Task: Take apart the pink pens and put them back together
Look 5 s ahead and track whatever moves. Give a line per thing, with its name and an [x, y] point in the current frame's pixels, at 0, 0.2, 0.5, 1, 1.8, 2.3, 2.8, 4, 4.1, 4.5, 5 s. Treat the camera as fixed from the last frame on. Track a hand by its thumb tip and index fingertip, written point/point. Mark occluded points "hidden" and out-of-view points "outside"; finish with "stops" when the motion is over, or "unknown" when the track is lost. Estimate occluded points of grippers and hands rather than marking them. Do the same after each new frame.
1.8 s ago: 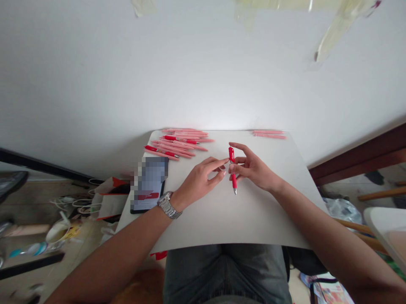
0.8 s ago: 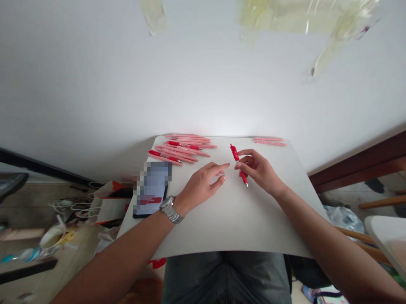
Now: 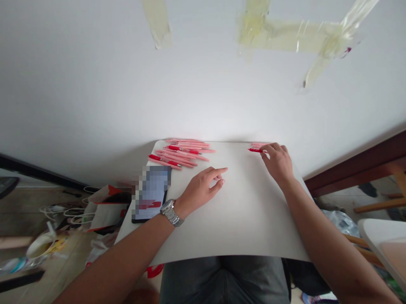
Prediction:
pink pen body: [193, 156] [193, 156] [193, 156] [193, 156] [193, 156] [193, 156] [195, 156] [223, 168] [225, 168] [227, 168] [235, 183]
left hand: [222, 181]/[229, 170] [222, 181]/[229, 170] [222, 181]/[228, 171] [223, 181]/[228, 175] [218, 185]/[215, 187] [209, 180]/[207, 182] [207, 180]/[206, 183] [217, 172]/[218, 171] [218, 173]/[219, 173] [223, 176]/[223, 178] [218, 168]/[221, 165]
right hand: [265, 153]/[260, 152] [267, 153]/[262, 151] [268, 153]/[262, 150] [266, 154]/[262, 151] [259, 154]/[257, 151] [225, 160]/[223, 158] [209, 160]/[208, 160] [239, 164]/[237, 166] [238, 164]/[237, 166] [235, 163]/[231, 164] [233, 170]/[232, 179]

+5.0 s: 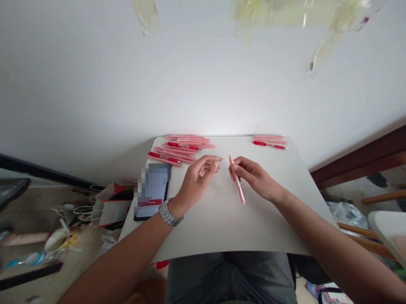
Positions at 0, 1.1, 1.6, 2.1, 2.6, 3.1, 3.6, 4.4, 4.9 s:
left hand: [219, 163]/[222, 160] [222, 167]/[229, 174] [226, 176]/[225, 183] [226, 171]/[220, 183] [223, 168]/[218, 180] [224, 169]/[222, 182] [224, 168]/[218, 182] [226, 173]/[227, 169] [223, 169]/[231, 163]
right hand: [234, 166]/[234, 174] [232, 174]/[233, 190] [235, 177]/[243, 194] [234, 178]/[239, 192] [232, 175]/[230, 187] [231, 180]/[237, 190] [231, 179]/[240, 184] [237, 176]/[234, 182] [239, 172]/[237, 189]

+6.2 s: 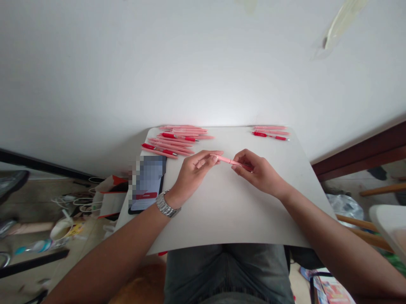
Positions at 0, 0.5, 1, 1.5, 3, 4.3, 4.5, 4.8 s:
pink pen body: [233, 162] [233, 162] [233, 162] [233, 162] [243, 164] [246, 161] stops
left hand: [219, 159]/[223, 153] [220, 160]/[222, 153] [220, 159]/[222, 154] [222, 160]/[222, 156] [213, 154]/[216, 152] [204, 148]/[208, 148] stops
right hand: [234, 167]/[237, 166] [235, 163]/[233, 166] [235, 162]/[231, 168] [235, 165]/[229, 163] [237, 165]/[236, 162] [241, 164]/[240, 161] stops

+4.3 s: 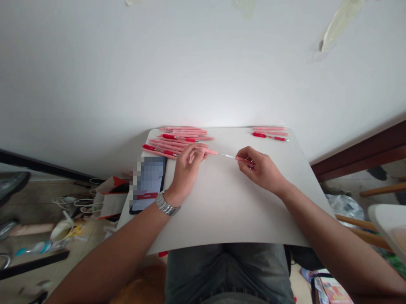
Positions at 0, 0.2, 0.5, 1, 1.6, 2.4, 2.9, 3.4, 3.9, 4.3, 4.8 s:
pink pen front section: [210, 152] [210, 151] [210, 152] [214, 161] [209, 166] [243, 169] stops
left hand: [204, 149]/[208, 149] [203, 148]/[206, 148] [205, 148]/[207, 149] [214, 158]/[209, 152] [212, 163]/[213, 160] [213, 162]/[212, 157] [212, 161]/[213, 157] [213, 161]/[215, 158] [214, 161]/[215, 158] [213, 161]/[215, 158] [214, 158]/[216, 152]

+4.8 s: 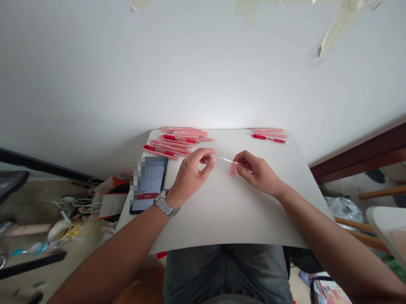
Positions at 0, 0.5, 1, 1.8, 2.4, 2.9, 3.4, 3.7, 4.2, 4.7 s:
pink pen body: [243, 166] [242, 168] [244, 166] [248, 159] [251, 157] [253, 156] [254, 155] [251, 158] [245, 165] [241, 169]
white pen refill: [228, 160] [227, 163] [228, 160] [235, 152] [238, 150] [241, 147] [243, 144] [239, 149] [229, 158] [224, 163]
small metal spring: [219, 157] [218, 160] [212, 156] [215, 166] stops
left hand: [215, 159]/[216, 154] [216, 161]/[218, 161] [212, 157]/[212, 158] [211, 166]/[216, 166] [213, 168]/[217, 165] [214, 169]/[218, 164] [215, 169]/[219, 164] [213, 161]/[217, 157] [219, 162]/[219, 159] [222, 164]/[222, 162]
right hand: [237, 167]/[237, 167] [236, 170]/[236, 168] [238, 167]/[238, 166] [242, 159]/[243, 159] [244, 156]/[244, 157] [245, 154]/[246, 154] [247, 151]/[248, 153] [242, 155]/[244, 156] [237, 165]/[237, 164] [233, 169]/[233, 168]

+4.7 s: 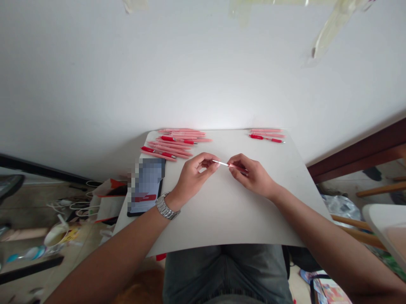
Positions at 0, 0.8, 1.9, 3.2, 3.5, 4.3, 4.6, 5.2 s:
pink pen body: [239, 170] [243, 165] [241, 170] [244, 164] [244, 164] [245, 162] stops
white pen refill: [222, 164] [214, 155] [220, 164] [213, 166] [209, 167] [204, 172] [208, 172] [210, 174]
left hand: [220, 165]/[219, 162] [203, 151]/[201, 152] [217, 161]/[216, 162] [214, 163]/[210, 167] [209, 163]/[206, 166] [208, 164]/[203, 169] [210, 165]/[205, 170] [211, 166]/[204, 173]
right hand: [231, 170]/[230, 168] [236, 165]/[236, 164] [229, 172]/[232, 175] [233, 165]/[234, 168] [233, 164]/[235, 168] [234, 161]/[236, 166] stops

